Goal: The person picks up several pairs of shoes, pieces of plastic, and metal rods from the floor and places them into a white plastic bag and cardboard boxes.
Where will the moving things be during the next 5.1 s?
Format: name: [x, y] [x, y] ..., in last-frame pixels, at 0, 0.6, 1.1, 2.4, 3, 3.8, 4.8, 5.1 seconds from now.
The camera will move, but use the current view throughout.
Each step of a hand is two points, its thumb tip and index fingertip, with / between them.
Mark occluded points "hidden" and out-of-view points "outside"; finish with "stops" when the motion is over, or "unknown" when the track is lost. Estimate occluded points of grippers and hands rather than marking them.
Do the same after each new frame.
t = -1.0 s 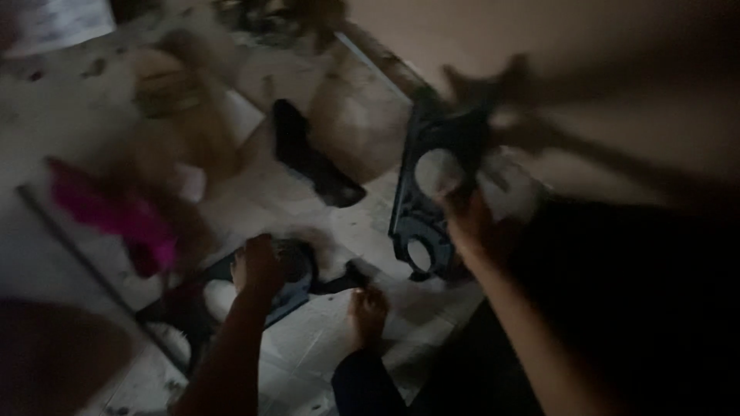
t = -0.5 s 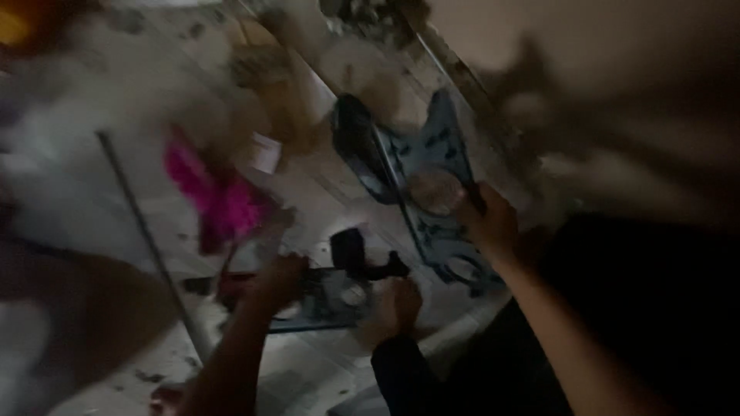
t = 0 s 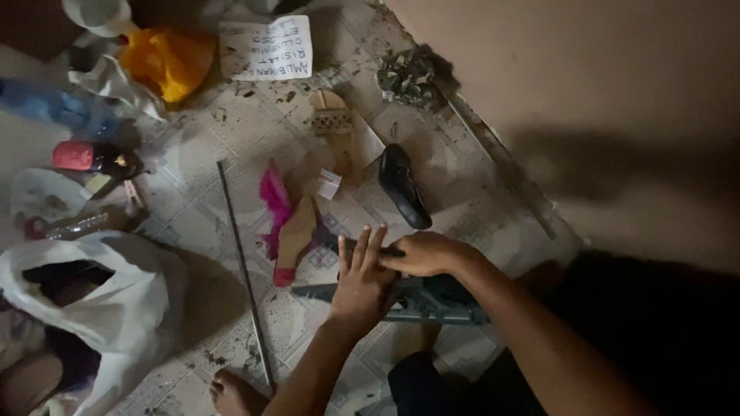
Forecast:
black plastic rack panel: [387, 307] [326, 250] [376, 237] [170, 283] [162, 290] outside hidden outside
black plastic rack panel: [410, 283] [398, 185] [330, 185] [87, 264] [113, 249] outside hidden outside
metal rod: [495, 159] [495, 159] [552, 236] [322, 135] [239, 152] [70, 187] outside outside
metal rod: [245, 275] [245, 275] [245, 275] [245, 275] [264, 287] outside outside outside
left hand: [396, 285]/[399, 264] [392, 212]/[385, 201] [376, 244]/[360, 234] [140, 335]/[106, 332] [61, 373]/[15, 364] unknown
right hand: [383, 263]/[399, 265] [496, 190]/[491, 189] [491, 214]/[492, 215] [320, 208]/[333, 226] [219, 277]/[226, 284] outside outside outside

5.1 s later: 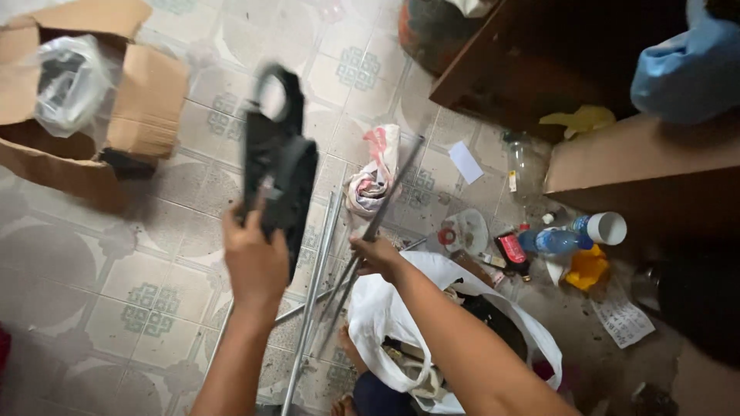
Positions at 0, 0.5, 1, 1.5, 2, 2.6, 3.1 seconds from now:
black plastic rack panel: [289, 208] [315, 241] [322, 245] [290, 245] stops
black plastic rack panel: [266, 150] [299, 212] [309, 221] [275, 243] stops
metal rod: [370, 231] [357, 232] [343, 231] [342, 243] [342, 243] [342, 243] hidden
metal rod: [376, 225] [362, 229] [339, 243] [338, 245] [338, 245] [338, 245] hidden
pink and white printed plastic bag: [373, 173] [373, 173] [373, 173] [404, 163] [411, 177] [542, 304] outside
left hand: [277, 231]/[262, 202] [312, 236]/[300, 221] [323, 240]/[317, 226] [344, 208]/[338, 197] [379, 217]/[372, 207] outside/[407, 344] outside
right hand: [351, 240]/[354, 251] [350, 224]/[353, 229] [353, 222]/[359, 216] [418, 184]/[428, 179] [452, 271]/[457, 256] outside outside

